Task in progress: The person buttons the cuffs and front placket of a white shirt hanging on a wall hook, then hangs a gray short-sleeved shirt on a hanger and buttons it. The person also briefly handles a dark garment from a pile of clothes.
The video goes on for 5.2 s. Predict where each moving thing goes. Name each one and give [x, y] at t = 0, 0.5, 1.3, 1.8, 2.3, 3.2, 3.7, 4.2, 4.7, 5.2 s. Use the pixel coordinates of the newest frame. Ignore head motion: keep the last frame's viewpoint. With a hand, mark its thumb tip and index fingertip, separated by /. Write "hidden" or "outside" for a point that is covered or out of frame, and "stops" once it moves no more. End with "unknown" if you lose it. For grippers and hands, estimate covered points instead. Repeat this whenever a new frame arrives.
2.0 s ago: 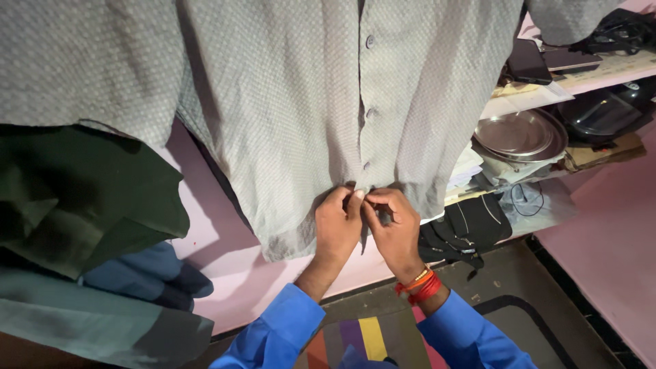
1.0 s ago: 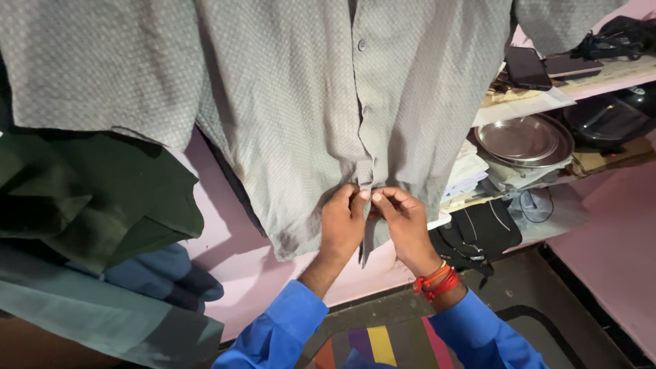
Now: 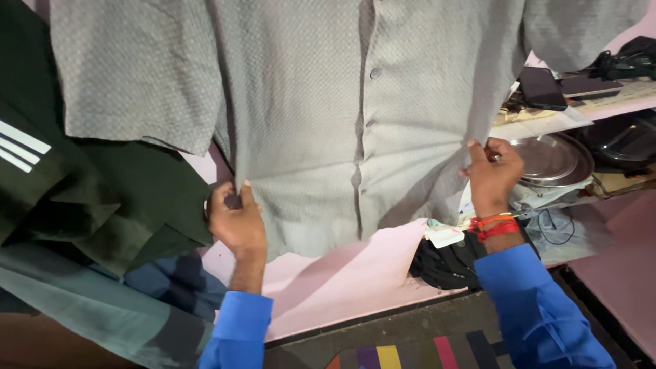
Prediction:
gray short-sleeved shirt: [359, 92] [363, 102] [363, 109] [362, 110] [366, 111] [365, 86] [367, 81] [368, 84] [370, 81] [363, 89]
left hand: [246, 186]/[236, 187] [369, 209]/[360, 199] [358, 218]/[348, 219] [354, 222]/[348, 222] [355, 223]/[350, 223] [349, 216]/[342, 217] [347, 221]/[339, 223] [344, 222]/[336, 222] [347, 220]/[341, 217] [356, 196]/[348, 192]
right hand: [473, 143]/[480, 144] [376, 180]/[376, 172] [362, 164]/[363, 159] [360, 151]/[347, 139] [375, 120]/[367, 119] [378, 47]/[373, 47] outside outside outside [368, 126]/[368, 99]

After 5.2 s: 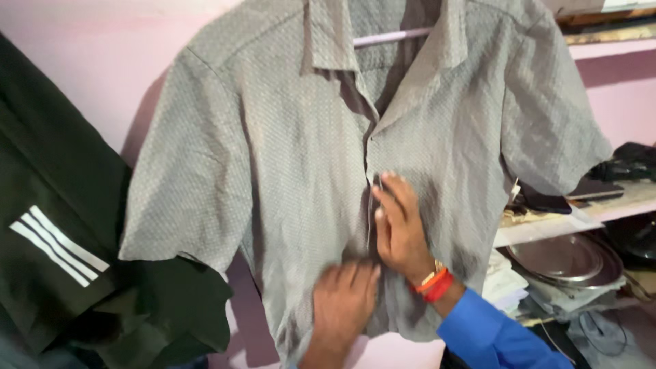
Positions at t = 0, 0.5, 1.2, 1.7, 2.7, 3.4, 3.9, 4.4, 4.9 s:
gray short-sleeved shirt: [369, 179] [372, 202] [363, 183] [374, 178] [378, 145] [342, 134] stops
left hand: [377, 272]/[368, 269] [336, 234]/[326, 201] [364, 237]/[363, 210] [383, 225]/[389, 192] [351, 333]/[351, 298] [280, 272]/[275, 257] outside outside outside
right hand: [378, 209]/[375, 187] [370, 223]/[385, 185] [368, 216]/[376, 187] [367, 301]/[380, 269] [370, 231]/[378, 203] [302, 294]/[295, 283] outside outside outside

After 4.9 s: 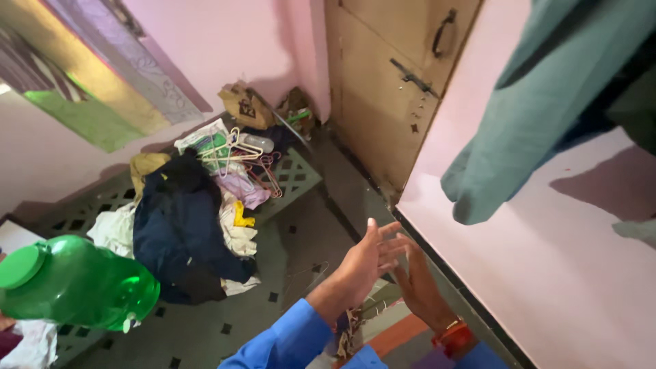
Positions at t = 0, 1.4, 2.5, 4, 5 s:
dark navy garment: [187, 236] [214, 199] [251, 218] [276, 193] [283, 208]
left hand: [371, 222]/[400, 225] [243, 214]/[237, 214] [243, 207]/[230, 188] [263, 178]/[260, 181] [269, 189]/[271, 190]
right hand: [394, 262]/[402, 236] [268, 224]/[274, 223] [305, 238]/[303, 235] [297, 207]/[298, 209] [297, 220]/[298, 223]

